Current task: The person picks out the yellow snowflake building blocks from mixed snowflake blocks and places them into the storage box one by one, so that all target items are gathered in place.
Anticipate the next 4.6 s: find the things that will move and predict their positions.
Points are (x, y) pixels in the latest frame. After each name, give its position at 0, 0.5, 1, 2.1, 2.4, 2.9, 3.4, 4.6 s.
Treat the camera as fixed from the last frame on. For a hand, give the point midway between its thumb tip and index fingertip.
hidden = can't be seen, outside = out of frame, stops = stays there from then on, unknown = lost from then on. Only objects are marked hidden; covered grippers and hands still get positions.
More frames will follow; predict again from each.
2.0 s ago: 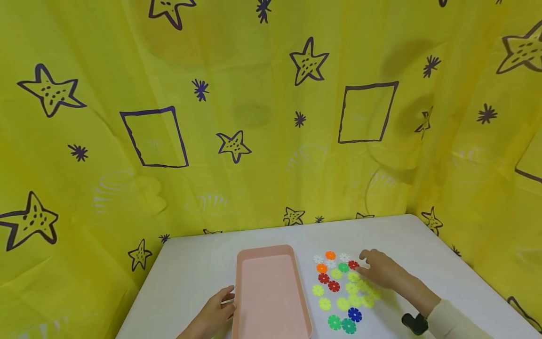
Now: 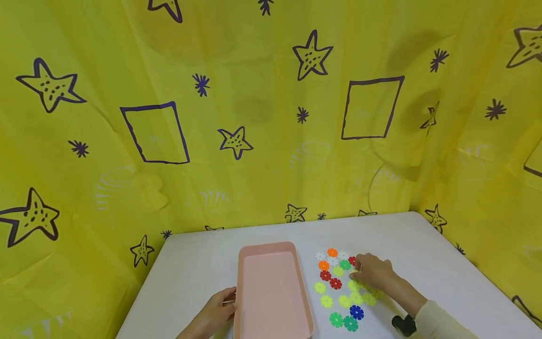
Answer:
yellow snowflake block: (354, 276) (356, 276) (359, 277) (300, 250) (281, 250) (262, 258) (254, 263) (253, 265)
right hand: (358, 276) (361, 274) (365, 275) (309, 253) (290, 253) (270, 261) (264, 266) (273, 254)

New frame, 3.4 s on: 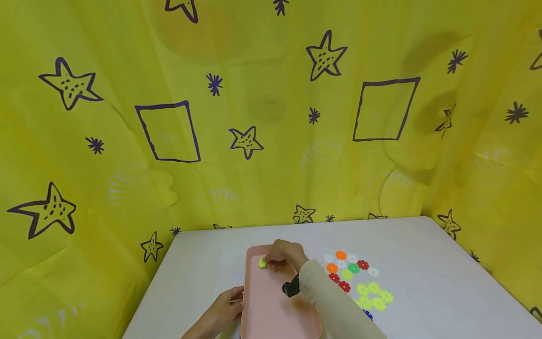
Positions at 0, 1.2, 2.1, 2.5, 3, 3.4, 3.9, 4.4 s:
right hand: (272, 266) (281, 255) (353, 266) (351, 276) (352, 277) (355, 275) (360, 277) (363, 281)

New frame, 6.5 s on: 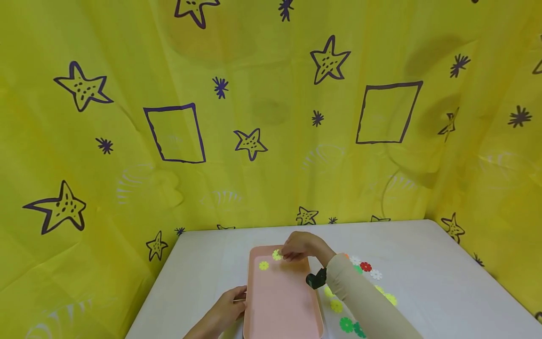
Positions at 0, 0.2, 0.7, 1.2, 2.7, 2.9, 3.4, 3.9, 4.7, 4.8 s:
yellow snowflake block: (278, 255) (275, 258) (266, 271) (263, 275) stops
right hand: (285, 258) (282, 261) (274, 274) (271, 278) (292, 255) (306, 254) (350, 270) (369, 283) stops

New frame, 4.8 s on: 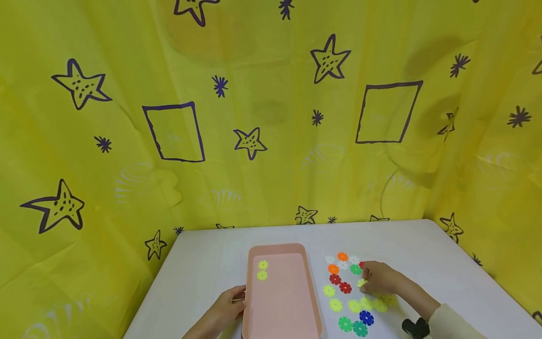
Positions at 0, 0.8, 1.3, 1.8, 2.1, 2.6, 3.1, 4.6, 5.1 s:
yellow snowflake block: (362, 283) (361, 286) (361, 285) (357, 277) (348, 267) (313, 257) (281, 263) (261, 286) (261, 286)
right hand: (367, 286) (368, 285) (370, 286) (368, 281) (358, 272) (322, 261) (291, 265) (271, 287) (284, 269)

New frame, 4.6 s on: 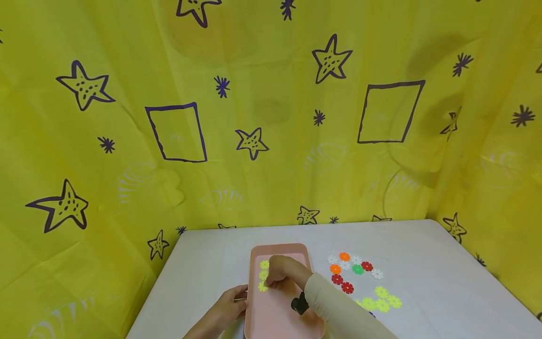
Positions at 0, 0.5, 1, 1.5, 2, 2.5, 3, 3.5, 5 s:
yellow snowflake block: (331, 291) (331, 291) (331, 291) (331, 291) (329, 289) (331, 289) (333, 290) (333, 283) (271, 275)
right hand: (273, 287) (286, 269) (327, 264) (338, 285) (334, 292) (336, 289) (343, 290) (343, 286) (281, 277)

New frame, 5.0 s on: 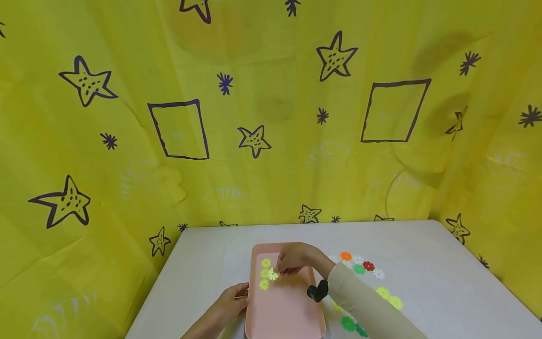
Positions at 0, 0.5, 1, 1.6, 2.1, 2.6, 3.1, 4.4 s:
yellow snowflake block: (273, 274) (266, 291) (264, 297) stops
right hand: (282, 276) (276, 291) (274, 295) (276, 287) (321, 263) (341, 296) (340, 306) (347, 296)

